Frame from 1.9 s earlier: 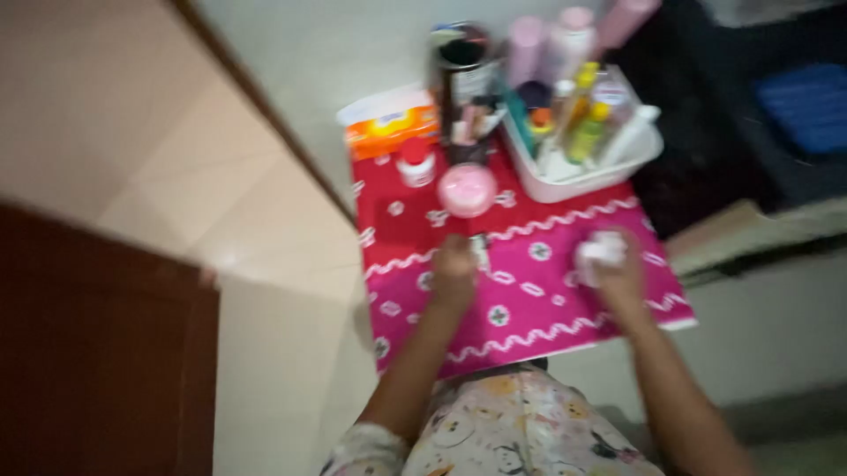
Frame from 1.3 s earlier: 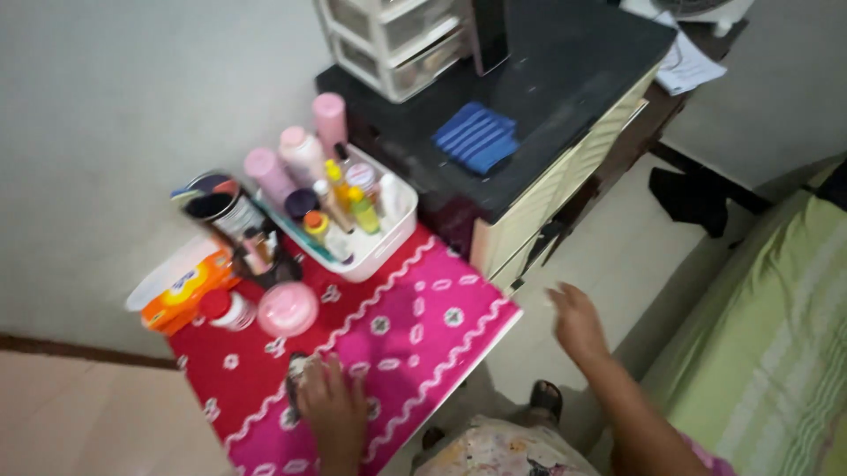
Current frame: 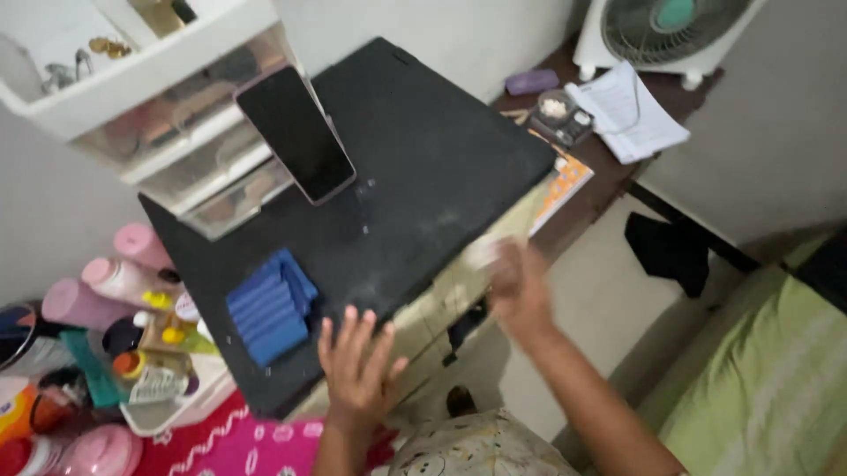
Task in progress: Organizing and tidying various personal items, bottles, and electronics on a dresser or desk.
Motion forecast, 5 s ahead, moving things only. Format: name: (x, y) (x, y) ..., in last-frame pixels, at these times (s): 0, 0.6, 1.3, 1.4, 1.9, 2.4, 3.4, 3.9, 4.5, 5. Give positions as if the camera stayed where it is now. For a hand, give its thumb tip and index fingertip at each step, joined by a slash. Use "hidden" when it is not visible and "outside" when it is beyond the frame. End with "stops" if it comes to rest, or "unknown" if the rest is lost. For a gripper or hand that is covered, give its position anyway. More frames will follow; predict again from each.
crumpled white tissue: (482, 253) (437, 181) (363, 41) (379, 36) (478, 150) (338, 246) (503, 167) outside outside (205, 25)
folded blue striped cloth: (271, 307) (271, 307) (271, 307) (271, 307) (271, 307) (254, 316) (327, 288) (307, 272) stops
glass perfume bottle: (167, 12) (167, 12) (167, 12) (167, 12) (167, 12) (167, 12) (167, 12) (167, 12) outside (140, 66)
left hand: (404, 355)/(388, 326) (431, 333)/(417, 314) (416, 286)/(402, 282) (430, 283)/(402, 279) (459, 231)/(409, 221) (270, 359)/(227, 341) (360, 303)/(316, 283) (243, 38)/(171, 10) outside outside/(68, 7)
right hand: (497, 282)/(509, 247) (451, 179)/(424, 171) (379, 39)/(367, 39) (399, 33)/(389, 34) (498, 154)/(477, 147) (345, 239)/(340, 239) (507, 153)/(496, 167) outside (230, 27)/(227, 12) (243, 57)/(234, 35)

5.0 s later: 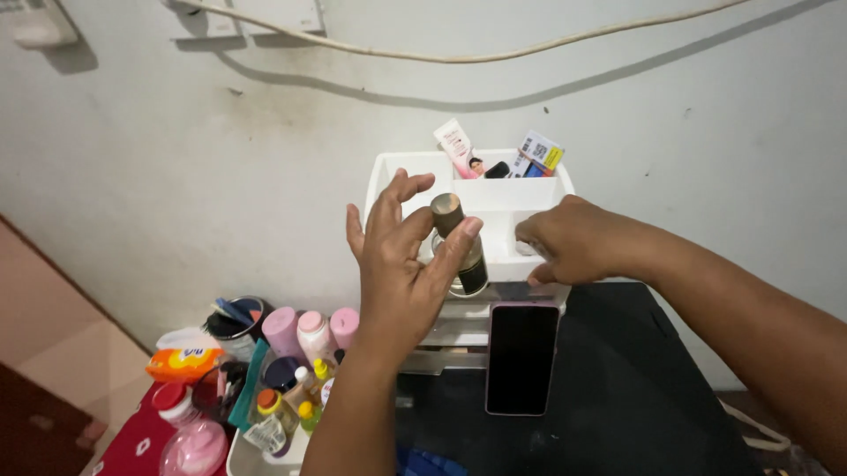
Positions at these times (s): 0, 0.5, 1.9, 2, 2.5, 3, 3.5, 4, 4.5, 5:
crumpled white tissue: (525, 246) (532, 193) (485, 196) (472, 240) (457, 220) (466, 236) (501, 163) (483, 168) (467, 172) hidden
glass perfume bottle: (459, 251) (441, 238) (424, 209) (417, 205) (389, 206) (394, 209) (393, 210) (396, 208) (395, 214) (398, 222)
left hand: (474, 231)/(458, 224) (445, 215)/(439, 205) (418, 181)/(414, 174) (414, 180)/(409, 170) (389, 179)/(382, 173) (396, 184)/(389, 178) (395, 184)/(389, 176) (403, 184)/(397, 181) (403, 189)/(397, 187) (406, 190)/(401, 204)
right hand: (536, 286)/(540, 261) (502, 189)/(510, 195) (469, 206)/(493, 172) (473, 268)/(488, 217) (485, 238)/(475, 219) (471, 268)/(488, 246) (493, 140)/(496, 129) (454, 213)/(484, 213) (481, 202)/(471, 200) (504, 208)/(566, 228)

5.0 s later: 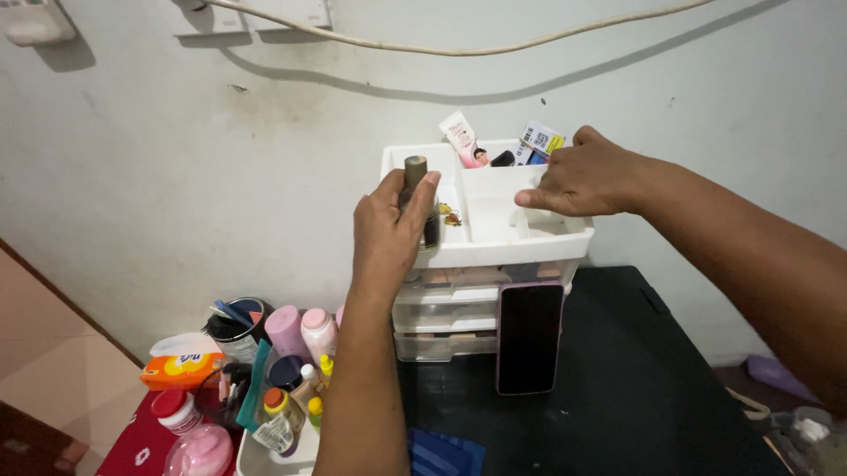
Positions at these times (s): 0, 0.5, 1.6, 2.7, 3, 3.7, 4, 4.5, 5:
crumpled white tissue: hidden hidden (572, 163) (836, 202) (834, 195) (797, 198) (795, 200) (792, 200) (816, 200)
glass perfume bottle: (422, 209) (424, 203) (432, 202) (537, 168) (527, 178) stops
small blue and white bottle with black cap: (503, 159) (503, 159) (503, 159) hidden hidden hidden (517, 136) (518, 128) (507, 150)
left hand: (434, 177)/(424, 192) (432, 173)/(419, 190) (449, 174)/(432, 178) (599, 151)/(573, 144) (580, 135)/(558, 123) (526, 158)/(523, 145) (499, 102)/(496, 98) (499, 106)/(506, 94) (497, 125)/(491, 119)
right hand: (519, 196)/(575, 215) (526, 190)/(556, 211) (574, 107)/(586, 157) outside outside outside/(818, 194) outside/(809, 199) outside/(812, 188) outside/(841, 191)

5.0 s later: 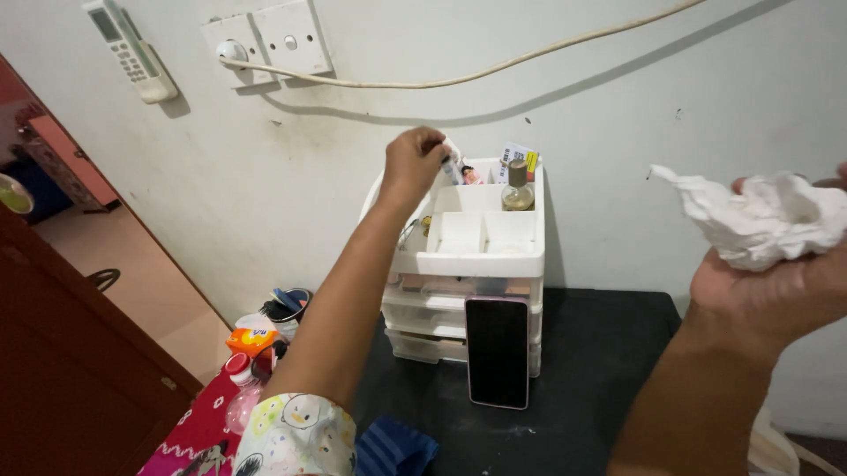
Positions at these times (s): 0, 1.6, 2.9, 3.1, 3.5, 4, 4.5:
crumpled white tissue: (761, 218) (713, 215) (697, 225) (696, 226) (660, 213) (429, 167) hidden
small blue and white bottle with black cap: (450, 169) (458, 156) (467, 429) (470, 428) (443, 422) (433, 392) (433, 392)
pink and white cream tube: (462, 164) (473, 154) (483, 410) (483, 407) (493, 382) (517, 394) (517, 394)
left hand: (446, 146)/(445, 140) (473, 174)/(467, 171) (479, 416)/(484, 406) (481, 417)/(486, 400) (439, 408)/(449, 383) (400, 380)/(393, 363) (403, 387)/(393, 381)
right hand: (842, 228)/(795, 208) (818, 188)/(776, 200) unknown

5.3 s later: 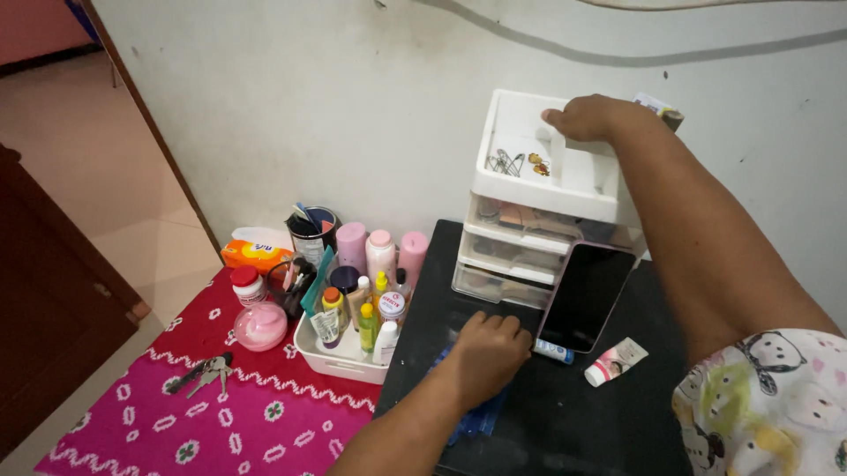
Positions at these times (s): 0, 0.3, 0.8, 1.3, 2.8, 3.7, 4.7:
crumpled white tissue: hidden hidden hidden (759, 280) (752, 270) (701, 248) hidden
bunch of safety pins and gold jewelry: (513, 163) (513, 163) (513, 163) (513, 163) (532, 170) (523, 166) (484, 176)
left hand: (525, 357)/(518, 348) (521, 359)/(516, 349) (525, 353)/(518, 344) (532, 185)/(538, 172) (548, 144)/(536, 148) (551, 138)/(547, 133) (503, 145)/(494, 119)
right hand: (546, 115)/(570, 126) (556, 114)/(568, 117) (559, 94)/(585, 103) (773, 215)/(769, 256) (746, 214)/(735, 233) (732, 196)/(702, 198) (520, 161)/(522, 150)

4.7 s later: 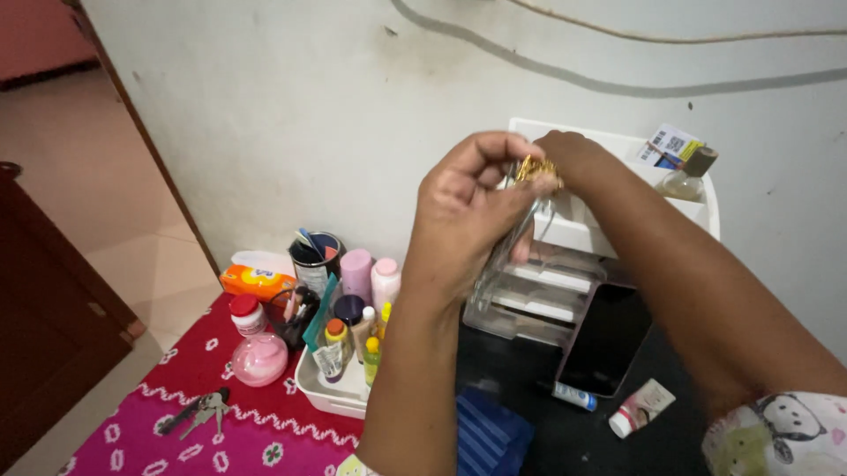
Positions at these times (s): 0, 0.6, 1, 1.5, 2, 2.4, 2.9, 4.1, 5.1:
bunch of safety pins and gold jewelry: (519, 212) (490, 189) (493, 192) (493, 198) (496, 200) (501, 199) (486, 195) (465, 198) (466, 175)
left hand: (542, 182)/(531, 154) (508, 146)/(503, 145) (515, 150)/(510, 150) (517, 151)/(511, 150) (521, 151)/(512, 147) (523, 154)/(514, 150) (511, 151)/(504, 149) (480, 144)/(482, 160) (507, 124)/(500, 120)
right hand: (536, 185)/(538, 174) (526, 169)/(532, 164) (540, 144)/(536, 132) (536, 191)/(512, 179) (538, 158)/(536, 159) (552, 182)/(550, 183) (538, 212)/(530, 197) (580, 210)/(574, 200) (515, 178)/(519, 178)

